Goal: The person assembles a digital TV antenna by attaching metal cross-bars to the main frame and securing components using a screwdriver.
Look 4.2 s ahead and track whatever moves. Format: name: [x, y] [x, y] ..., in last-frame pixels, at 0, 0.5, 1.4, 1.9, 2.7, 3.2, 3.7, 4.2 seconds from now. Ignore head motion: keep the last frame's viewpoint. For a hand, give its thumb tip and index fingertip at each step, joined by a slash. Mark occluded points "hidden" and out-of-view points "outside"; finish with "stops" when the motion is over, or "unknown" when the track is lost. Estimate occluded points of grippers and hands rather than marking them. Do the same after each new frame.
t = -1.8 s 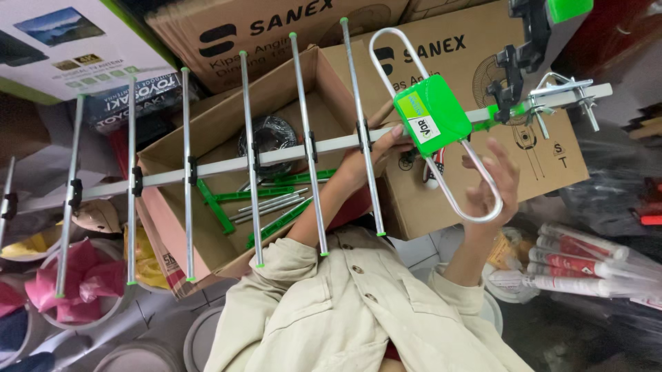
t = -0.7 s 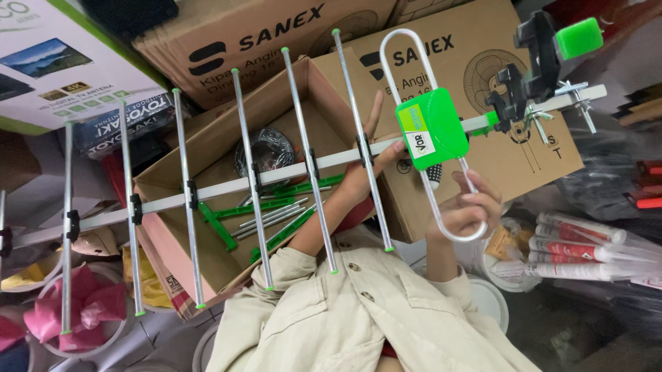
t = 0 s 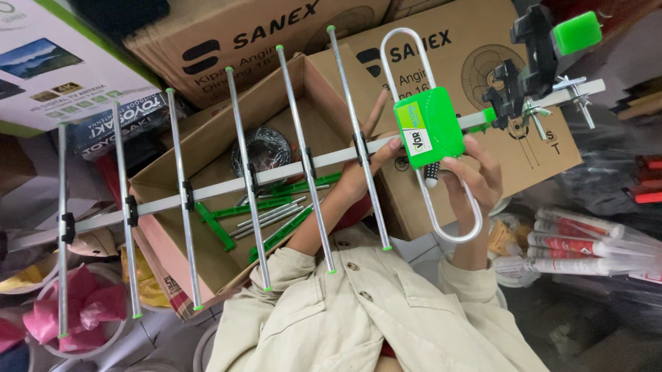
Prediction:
silver antenna frame with cross-bars: [308, 164] [305, 159] [317, 163] [313, 158] [311, 147] stops
green dipole box with metal loop: [428, 127] [428, 117] [448, 122] [426, 98] [416, 89] [412, 84] [410, 85] [430, 84]
left hand: [400, 143]/[382, 95] [400, 141]/[388, 101] [409, 153]/[398, 117] [394, 142]/[388, 130] [381, 130]/[373, 118] stops
right hand: [438, 171]/[449, 161] [459, 160]/[458, 152] [503, 156]/[500, 141] [475, 108]/[479, 111] [456, 114]/[454, 116] [454, 111]/[451, 111] [453, 112]/[452, 108] [480, 112]/[479, 101]

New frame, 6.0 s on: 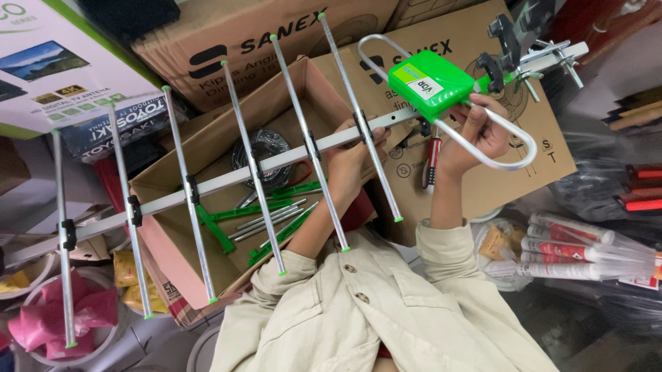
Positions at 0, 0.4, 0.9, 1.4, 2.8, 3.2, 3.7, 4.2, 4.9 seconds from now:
silver antenna frame with cross-bars: [311, 149] [311, 149] [311, 149] [312, 148] [314, 147] [313, 147] [312, 149] [312, 143] [308, 121]
green dipole box with metal loop: [431, 84] [431, 85] [430, 84] [431, 85] [414, 89] [412, 91] [436, 86] [411, 88] [409, 66]
left hand: [380, 131]/[374, 119] [380, 132]/[376, 120] [380, 132]/[375, 120] [380, 131]/[376, 120] [382, 130]/[380, 119] [382, 130]/[379, 123] [380, 131]/[374, 126] [382, 125]/[378, 120] [384, 97]/[381, 102]
right hand: [481, 106]/[475, 99] [481, 107]/[474, 99] [481, 108]/[475, 100] [483, 107]/[476, 100] [474, 110]/[464, 101] [469, 113]/[460, 104] [491, 111]/[484, 101] [470, 108]/[459, 99] [459, 67]/[457, 69]

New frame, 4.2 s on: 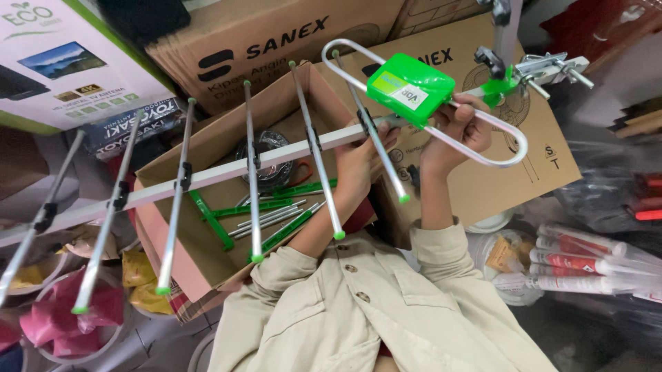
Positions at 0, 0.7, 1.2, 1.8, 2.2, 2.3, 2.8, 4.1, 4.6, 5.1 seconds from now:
silver antenna frame with cross-bars: [313, 144] [308, 122] [310, 119] [307, 114] [307, 121] [306, 122] [311, 137] [316, 148] stops
green dipole box with metal loop: [411, 89] [408, 67] [411, 64] [401, 54] [407, 65] [407, 68] [393, 70] [432, 67] [427, 69] [428, 72]
left hand: [382, 126]/[379, 121] [384, 97]/[381, 103] [382, 94]/[382, 95] [375, 92]/[379, 91] [376, 95]/[371, 93] [375, 97]/[372, 96] [376, 112]/[371, 106] [382, 119]/[376, 118] stops
right hand: [469, 108]/[459, 99] [457, 67]/[456, 69] [467, 52]/[451, 54] [446, 31]/[435, 31] [439, 59]/[442, 56] [441, 70]/[443, 70] [450, 68]/[438, 70] [491, 95]/[473, 94] [485, 97]/[470, 95] [485, 97]/[469, 96]

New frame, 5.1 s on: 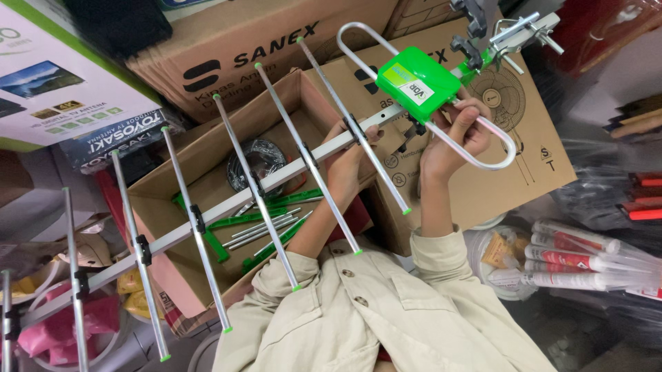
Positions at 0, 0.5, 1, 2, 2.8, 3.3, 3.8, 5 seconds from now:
silver antenna frame with cross-bars: [307, 158] [307, 159] [308, 158] [311, 162] [296, 159] [299, 160] [303, 165] [320, 175]
green dipole box with metal loop: [418, 83] [428, 82] [522, 162] [426, 193] [415, 179] [452, 131] [421, 117] [420, 95]
left hand: [373, 130]/[368, 129] [373, 133]/[366, 132] [374, 130]/[369, 127] [382, 141]/[389, 154] [368, 123]/[366, 118] [365, 123]/[370, 111] [378, 132]/[376, 117] [390, 138]/[390, 118]
right hand: [474, 108]/[459, 106] [494, 103]/[472, 102] [509, 106]/[503, 108] [394, 149]/[377, 147] [432, 189]/[423, 154] [480, 133]/[435, 124] [452, 107]/[424, 105] [440, 76]/[419, 69]

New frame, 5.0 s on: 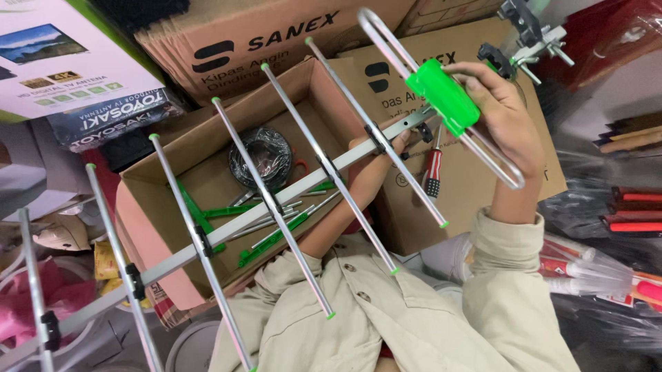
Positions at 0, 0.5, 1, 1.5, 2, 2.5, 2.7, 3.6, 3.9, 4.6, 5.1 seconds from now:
silver antenna frame with cross-bars: [329, 169] [322, 147] [321, 155] [311, 150] [308, 146] [305, 149] [305, 149] [308, 154] [308, 153] [305, 153] [312, 152]
green dipole box with metal loop: [444, 97] [425, 100] [428, 103] [424, 97] [422, 93] [418, 93] [418, 94] [423, 110] stops
left hand: [405, 137]/[405, 117] [401, 138]/[405, 133] [405, 140]/[409, 136] [399, 144]/[403, 133] [398, 129]/[397, 122] [396, 126]/[398, 120] [396, 128]/[397, 121] [388, 143]/[391, 136] [388, 141]/[390, 135] [391, 145]/[369, 123] [376, 169]/[358, 152]
right hand: [468, 80]/[444, 70] [460, 92]/[428, 83] [456, 97]/[432, 80] [463, 124]/[427, 82] [437, 110]/[435, 72] [434, 115]/[439, 77] [432, 107]/[434, 72] [420, 149]/[419, 96] [420, 139]/[417, 95] [421, 139]/[416, 104] [418, 140]/[414, 109]

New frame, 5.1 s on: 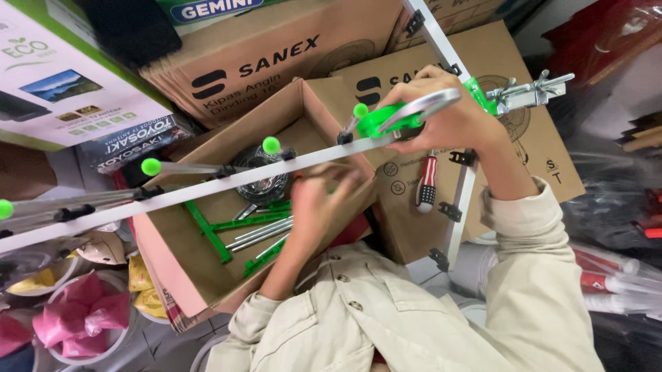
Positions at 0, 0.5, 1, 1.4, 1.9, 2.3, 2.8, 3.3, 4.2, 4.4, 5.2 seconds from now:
silver antenna frame with cross-bars: [291, 164] [288, 164] [292, 165] [286, 149] [282, 166] [278, 163] [283, 164] [293, 156] [327, 156] stops
green dipole box with metal loop: [390, 121] [386, 121] [390, 121] [399, 99] [374, 122] [362, 118] [366, 118] [361, 106] [376, 98] [371, 100] [369, 103]
left hand: [360, 177]/[343, 162] [377, 155]/[363, 101] [379, 156]/[380, 109] [388, 138]/[378, 91] [367, 143]/[367, 128] [357, 138]/[358, 136] [362, 138]/[364, 132] [360, 130]/[363, 121] [373, 146]/[373, 126] [372, 148]/[374, 128] [351, 145]/[368, 134]
right hand: [392, 147]/[383, 118] [392, 148]/[380, 112] [398, 149]/[399, 103] [418, 132]/[413, 70] [403, 140]/[379, 102] [482, 83]/[472, 66] [407, 186]/[406, 178] [389, 120]/[397, 121] [321, 244]/[305, 233] [312, 244]/[299, 237] [312, 242]/[307, 240]

